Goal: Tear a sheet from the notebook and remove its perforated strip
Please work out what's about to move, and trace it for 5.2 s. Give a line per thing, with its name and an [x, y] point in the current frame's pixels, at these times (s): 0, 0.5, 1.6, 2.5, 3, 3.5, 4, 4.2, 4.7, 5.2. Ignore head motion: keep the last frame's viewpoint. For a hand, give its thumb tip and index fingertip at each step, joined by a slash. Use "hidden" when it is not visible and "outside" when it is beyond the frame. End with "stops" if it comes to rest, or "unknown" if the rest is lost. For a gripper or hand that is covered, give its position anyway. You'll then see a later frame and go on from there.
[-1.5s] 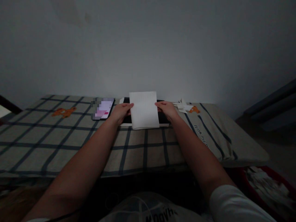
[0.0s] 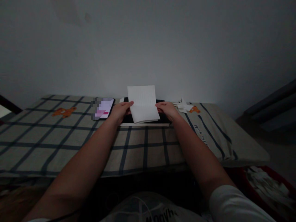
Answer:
white sheet of paper: [143, 105] [144, 101] [147, 97] [149, 93] [143, 100] [145, 107] [145, 112] [145, 115] [147, 119] [145, 121]

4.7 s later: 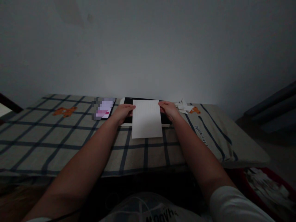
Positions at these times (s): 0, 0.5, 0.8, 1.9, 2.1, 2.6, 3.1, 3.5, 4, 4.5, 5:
white sheet of paper: [147, 119] [145, 121] [145, 119] [146, 120] [147, 120] [146, 120] [147, 118] [147, 115] [144, 112] [145, 109] [146, 106]

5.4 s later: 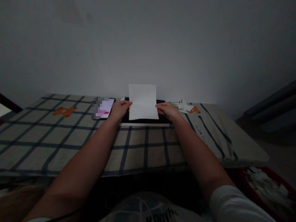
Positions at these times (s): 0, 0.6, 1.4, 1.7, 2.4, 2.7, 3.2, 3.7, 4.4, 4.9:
white sheet of paper: [143, 102] [145, 99] [147, 96] [147, 95] [148, 93] [148, 91] [146, 96] [148, 122] [150, 128] [147, 122]
left hand: [133, 103]/[131, 104] [133, 104]/[132, 106] [135, 106]/[135, 107] [134, 105]/[133, 106] [134, 106]/[134, 107] [134, 104]/[134, 103] [130, 102]/[129, 103] [138, 108]/[138, 108] [144, 111]/[144, 112] [138, 106]/[139, 107]
right hand: [155, 106]/[155, 107] [157, 104]/[157, 105] [159, 103]/[159, 104] [158, 103]/[157, 104] [158, 105]/[158, 105] [158, 105]/[159, 105] [154, 107]/[155, 109] [150, 109]/[147, 106] [146, 112]/[145, 113] [152, 109]/[151, 110]

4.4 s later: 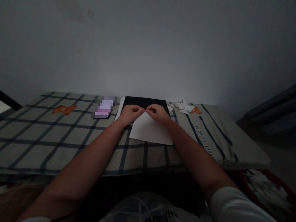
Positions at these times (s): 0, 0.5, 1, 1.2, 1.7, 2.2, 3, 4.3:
white sheet of paper: [150, 128] [147, 121] [146, 125] [144, 125] [143, 123] [146, 127] [142, 124] [149, 123]
left hand: [144, 111]/[145, 112] [139, 106]/[140, 107] [145, 113]/[144, 114] [142, 113]/[143, 113] [139, 111]/[139, 113] [145, 115]/[144, 116] [138, 111]/[139, 113] [139, 110]/[139, 111]
right hand: [147, 111]/[146, 112] [153, 108]/[151, 110] [147, 112]/[147, 113] [149, 112]/[148, 113] [157, 107]/[157, 109] [148, 114]/[147, 114] [159, 109]/[159, 110] [151, 110]/[151, 111]

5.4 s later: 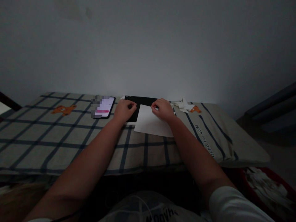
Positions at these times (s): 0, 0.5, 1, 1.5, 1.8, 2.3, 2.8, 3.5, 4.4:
white sheet of paper: [153, 121] [152, 123] [145, 118] [143, 116] [143, 117] [144, 120] [145, 122] [142, 119] [138, 111]
left hand: [136, 105]/[137, 106] [145, 110]/[145, 110] [136, 102]/[137, 104] [132, 100]/[133, 102] [134, 103]/[135, 101] [144, 109]/[145, 111] [145, 110]/[145, 112] [140, 108]/[140, 109] [128, 102]/[129, 103]
right hand: [153, 107]/[153, 109] [148, 110]/[147, 111] [156, 108]/[155, 109] [156, 105]/[155, 105] [151, 108]/[150, 109] [147, 109]/[147, 109] [148, 111]/[147, 111] [157, 105]/[156, 105] [156, 105]/[155, 108]

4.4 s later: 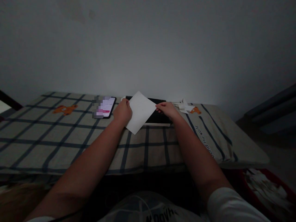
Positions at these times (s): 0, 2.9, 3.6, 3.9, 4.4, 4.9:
white sheet of paper: [138, 112] [143, 117] [145, 119] [145, 120] stops
left hand: [129, 103]/[129, 104] [144, 111]/[146, 107] [146, 114]/[144, 109] [142, 114]/[143, 109] stops
right hand: [156, 106]/[155, 108] [158, 109]/[157, 108] [148, 113]/[147, 107] [147, 115]/[146, 109] [147, 116]/[146, 108] [147, 113]/[144, 107]

